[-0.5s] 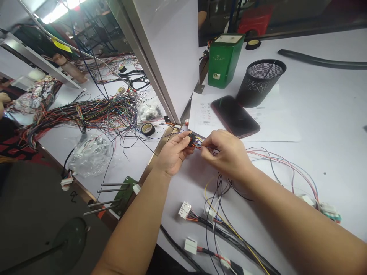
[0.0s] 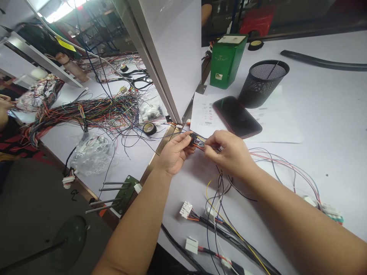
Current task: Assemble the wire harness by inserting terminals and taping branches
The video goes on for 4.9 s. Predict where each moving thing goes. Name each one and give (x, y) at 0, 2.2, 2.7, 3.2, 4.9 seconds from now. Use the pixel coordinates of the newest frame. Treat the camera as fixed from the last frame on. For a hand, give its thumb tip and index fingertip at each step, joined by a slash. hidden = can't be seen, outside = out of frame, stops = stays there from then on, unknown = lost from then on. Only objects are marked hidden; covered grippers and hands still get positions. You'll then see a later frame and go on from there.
multicolored wire harness with connectors: (222, 210) (266, 253) (271, 263) hidden outside
left hand: (191, 138)/(192, 134) (202, 155)/(197, 148) (205, 161)/(199, 158) unknown

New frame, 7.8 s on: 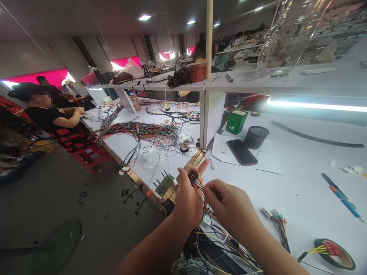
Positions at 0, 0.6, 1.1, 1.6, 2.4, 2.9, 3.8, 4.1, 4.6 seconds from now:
multicolored wire harness with connectors: (213, 228) (215, 230) (219, 236) (218, 235) (241, 221) (230, 223) (224, 230) (234, 220) (249, 221)
left hand: (180, 167)/(197, 173) (183, 170)/(199, 176) (188, 171)/(203, 178) (191, 170)/(208, 179) (172, 98)/(175, 100) (172, 84)/(186, 98) unknown
right hand: (206, 189)/(207, 197) (208, 190)/(210, 198) (211, 190)/(212, 198) (210, 187)/(208, 192) (243, 221)/(245, 241) (250, 252)/(229, 218) (214, 142)/(211, 158) (220, 142)/(223, 161) (230, 148)/(226, 157)

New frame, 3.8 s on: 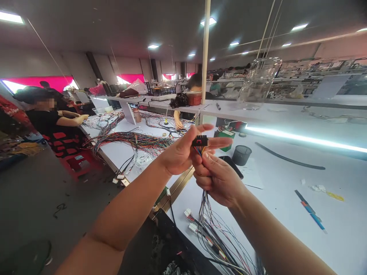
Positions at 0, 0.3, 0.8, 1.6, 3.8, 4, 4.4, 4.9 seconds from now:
multicolored wire harness with connectors: (206, 210) (215, 207) (225, 209) (232, 221) (196, 202) (193, 199) (198, 204) (197, 205)
black electrical tape roll: (299, 254) (299, 254) (299, 254) (299, 254) hidden (216, 205) (203, 170) (203, 167)
right hand: (203, 151)/(201, 163) (208, 152)/(209, 166) (214, 156)/(212, 164) (284, 169)/(272, 164) unknown

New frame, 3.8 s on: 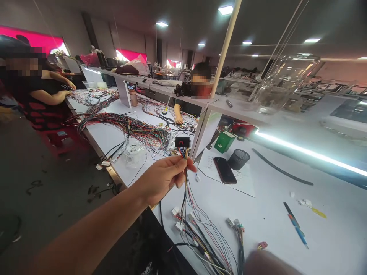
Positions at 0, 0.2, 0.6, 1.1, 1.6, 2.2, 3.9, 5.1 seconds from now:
multicolored wire harness with connectors: (195, 218) (190, 211) (194, 216) (192, 216) (175, 209) (117, 206) (136, 218) (115, 229)
black electrical tape roll: hidden (229, 235) (206, 176) (205, 171) (169, 161) (109, 206) (141, 204) (120, 243)
left hand: (188, 161)/(191, 168) (191, 163)/(196, 168) (203, 178)/(212, 172) (196, 168)/(200, 178) (166, 168)/(172, 160) (109, 193)/(122, 189) (105, 207)/(126, 206) (108, 221)/(127, 222)

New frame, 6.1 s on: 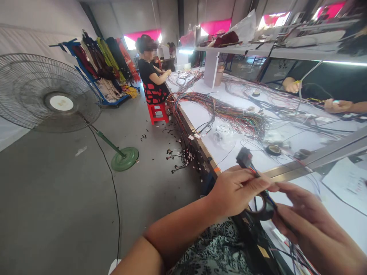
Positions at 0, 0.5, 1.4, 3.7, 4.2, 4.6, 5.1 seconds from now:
multicolored wire harness with connectors: (267, 195) (292, 207) (314, 212) (319, 199) (328, 191) (338, 182) (338, 217)
black electrical tape roll: (261, 205) (277, 192) (290, 189) (317, 195) (327, 194) (335, 213) (352, 210)
left hand: (270, 182)/(282, 189) (268, 166)/(278, 176) (314, 176)/(329, 193) unknown
right hand: (275, 203)/(267, 186) (282, 194)/(272, 205) (293, 196)/(282, 204) (329, 210)/(312, 212) (334, 203)/(326, 182) (345, 231)/(344, 196) (354, 214)/(344, 216)

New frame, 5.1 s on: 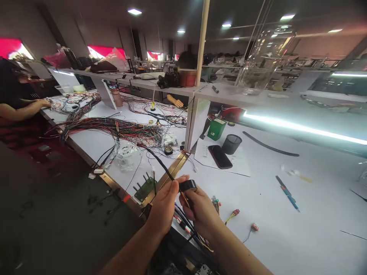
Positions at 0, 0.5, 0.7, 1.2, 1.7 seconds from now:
multicolored wire harness with connectors: (181, 197) (175, 185) (176, 190) (180, 193) (192, 209)
black electrical tape roll: (187, 186) (179, 205) (198, 195) (181, 214) (188, 209)
left hand: (177, 180)/(186, 178) (177, 182)/(184, 183) (175, 184)/(183, 186) (175, 182)/(181, 184) (187, 196)/(196, 197)
right hand: (186, 189)/(187, 192) (185, 210)/(178, 194) (189, 197)/(185, 192) (189, 214)/(181, 201) (186, 205)/(184, 205)

